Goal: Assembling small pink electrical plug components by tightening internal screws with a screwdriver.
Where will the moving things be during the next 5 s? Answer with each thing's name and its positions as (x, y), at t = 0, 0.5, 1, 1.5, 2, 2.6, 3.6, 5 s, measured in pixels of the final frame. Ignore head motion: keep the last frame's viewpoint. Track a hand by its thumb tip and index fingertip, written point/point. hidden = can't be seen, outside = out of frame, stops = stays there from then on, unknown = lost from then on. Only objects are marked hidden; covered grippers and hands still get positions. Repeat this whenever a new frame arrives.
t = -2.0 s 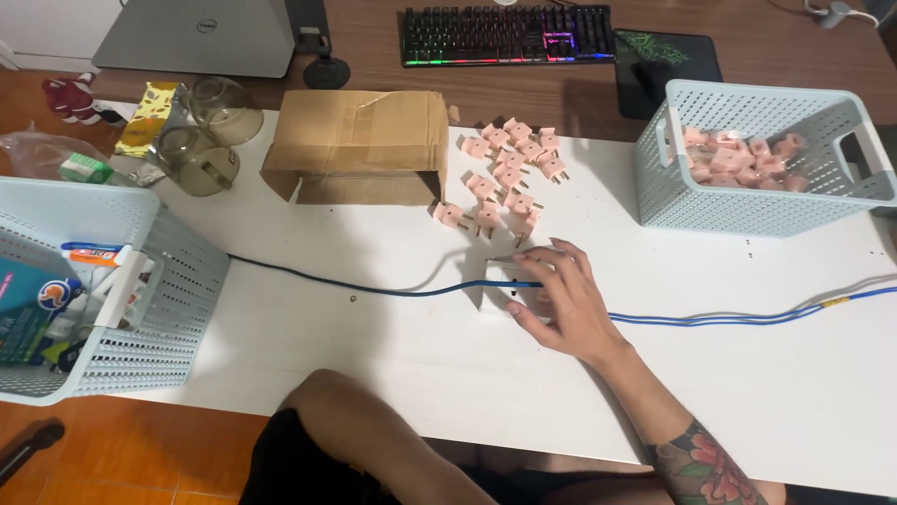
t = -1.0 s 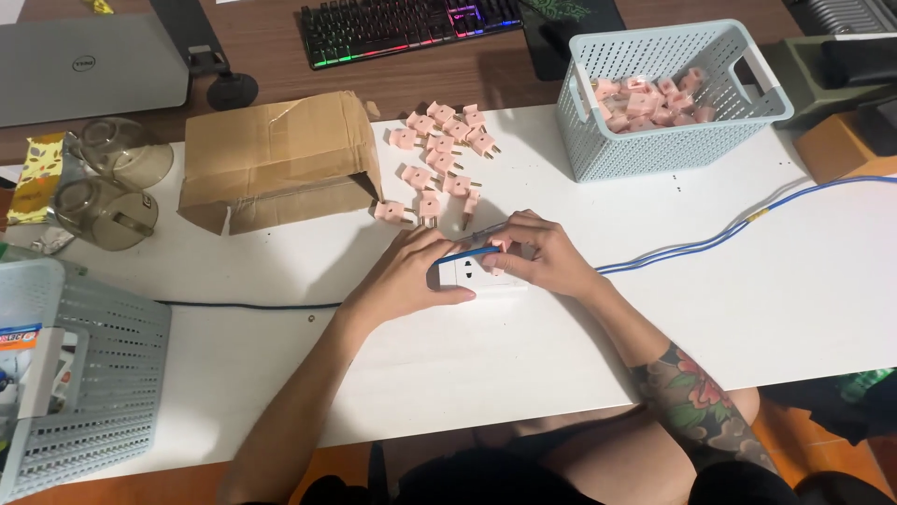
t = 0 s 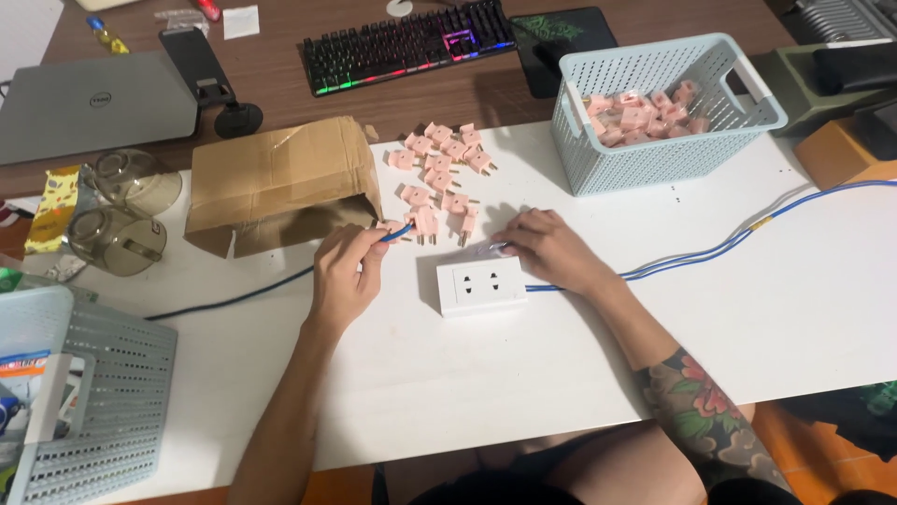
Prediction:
white socket box: (481, 285) (482, 282) (525, 217) (524, 206) stops
pink plug on a blue cord: (423, 222) (423, 225) (434, 227) (471, 257) (457, 275) (476, 274) (472, 288) (479, 299)
clear-handled screwdriver: (491, 248) (499, 262) (544, 220) (505, 261) (487, 272) (537, 214) (491, 264) (486, 277)
pink plug cover: (423, 222) (423, 225) (434, 227) (471, 257) (457, 275) (476, 274) (472, 288) (479, 299)
left hand: (387, 237)/(393, 236) (394, 237)/(395, 235) (402, 242)/(402, 244) (437, 264)/(437, 269) (461, 281)/(459, 270) (465, 294)/(472, 285) (476, 301)/(463, 284) (480, 312)/(469, 286)
right hand: (503, 247)/(498, 233) (500, 309)/(492, 250) (549, 234)/(540, 195) (473, 259)/(460, 237) (463, 272)/(473, 271) (520, 217)/(525, 207) (498, 267)/(478, 245) (485, 280)/(469, 267)

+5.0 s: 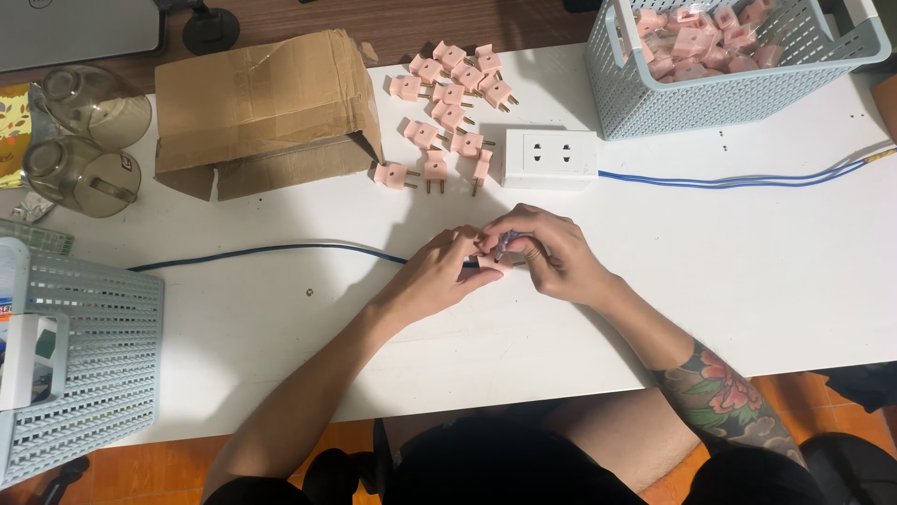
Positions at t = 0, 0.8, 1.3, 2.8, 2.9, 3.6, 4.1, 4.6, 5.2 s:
clear-handled screwdriver: (505, 244) (503, 241) (506, 232) (502, 245) (503, 244) (505, 241) (509, 244) (508, 238) (557, 202)
left hand: (492, 276)/(481, 246) (498, 275)/(484, 257) (497, 275)/(485, 258) (497, 274)/(485, 257) (496, 274)/(486, 255) (498, 271)/(491, 249) (494, 271)/(487, 256) (489, 269)/(487, 253) (469, 238)/(482, 219)
right hand: (503, 247)/(485, 232) (503, 246)/(485, 224) (497, 247)/(491, 215) (501, 253)/(487, 226) (498, 259)/(488, 234) (507, 246)/(487, 228) (505, 247)/(490, 224) (506, 247)/(489, 226) (531, 205)/(536, 158)

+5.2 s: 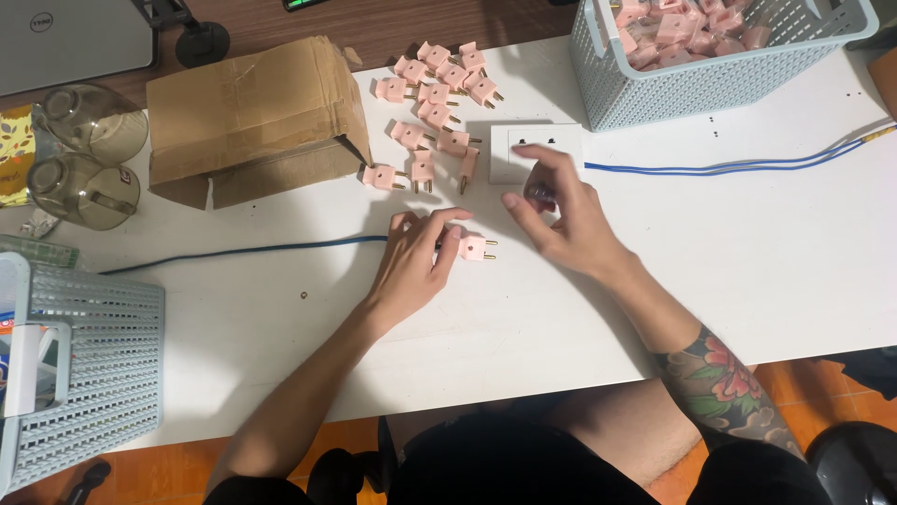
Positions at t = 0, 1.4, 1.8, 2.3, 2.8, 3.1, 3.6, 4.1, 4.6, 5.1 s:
pink plug on a blue cord: (474, 248) (403, 198) (405, 202) (410, 205) (457, 239) (464, 249) (469, 253) (477, 255) stops
clear-handled screwdriver: (540, 195) (526, 257) (490, 272) (474, 258) (495, 249) (500, 252) (526, 220) (514, 193) (518, 185) (492, 216)
pink plug cover: (474, 248) (402, 199) (404, 202) (409, 205) (457, 239) (464, 247) (491, 216) (494, 232) stops
left hand: (458, 235)/(470, 216) (379, 187)/(382, 176) (382, 188)/(385, 178) (389, 192)/(393, 181) (443, 227)/(448, 214) (459, 261)/(457, 216) (465, 266)/(460, 217) (477, 268)/(477, 248) (485, 265)/(485, 243) (485, 264)/(480, 246)
right hand: (514, 199)/(517, 152) (502, 259)/(487, 258) (461, 270)/(448, 269) (454, 250)/(442, 243) (457, 253)/(459, 229) (469, 261)/(474, 241) (495, 213)/(496, 214) (508, 203)/(488, 178) (510, 198)/(510, 152) (490, 224)/(477, 180)

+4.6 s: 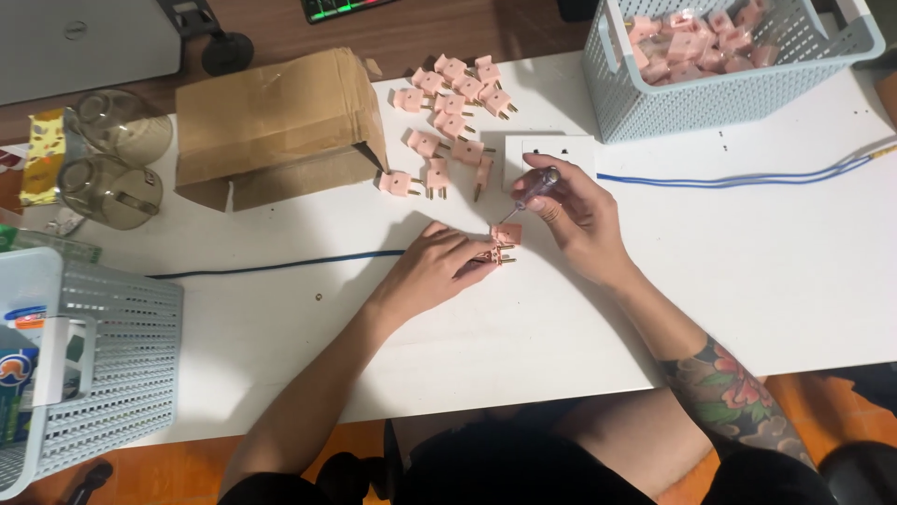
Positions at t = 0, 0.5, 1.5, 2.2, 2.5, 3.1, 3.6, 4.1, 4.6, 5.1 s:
clear-handled screwdriver: (533, 192) (507, 222) (503, 237) (502, 250) (500, 241) (497, 242) (503, 235) (533, 208) (532, 203) (520, 213)
left hand: (498, 270)/(498, 248) (498, 270)/(493, 252) (496, 269)/(484, 260) (495, 268)/(480, 263) (496, 269)/(476, 266) (497, 268)/(475, 264) (499, 273)/(479, 262) (481, 261)/(481, 238) (435, 246)/(437, 227) (466, 263)/(470, 241)
right hand: (524, 205)/(525, 160) (504, 230)/(492, 187) (497, 249)/(489, 222) (499, 250)/(480, 228) (503, 244)/(480, 223) (499, 253)/(479, 226) (504, 244)/(487, 205) (538, 202)/(541, 161) (534, 203)/(538, 161) (514, 220)/(516, 179)

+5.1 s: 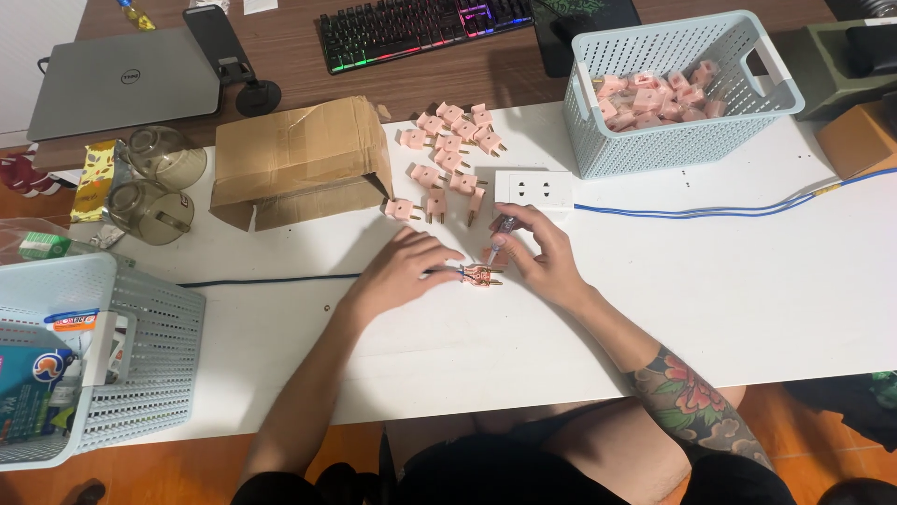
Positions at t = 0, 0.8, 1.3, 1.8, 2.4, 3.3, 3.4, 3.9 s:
clear-handled screwdriver: (503, 231) (492, 240) (492, 243) (492, 244) (495, 242) (495, 241) (495, 242) (492, 253)
left hand: (458, 276)/(463, 257) (480, 289)/(479, 284) stops
right hand: (499, 237)/(500, 203) (487, 252)/(487, 223) (484, 257)/(486, 227) (483, 255)/(486, 225) (483, 252)/(488, 223) (483, 255)/(490, 224) (483, 254)/(488, 223) (482, 261)/(474, 234)

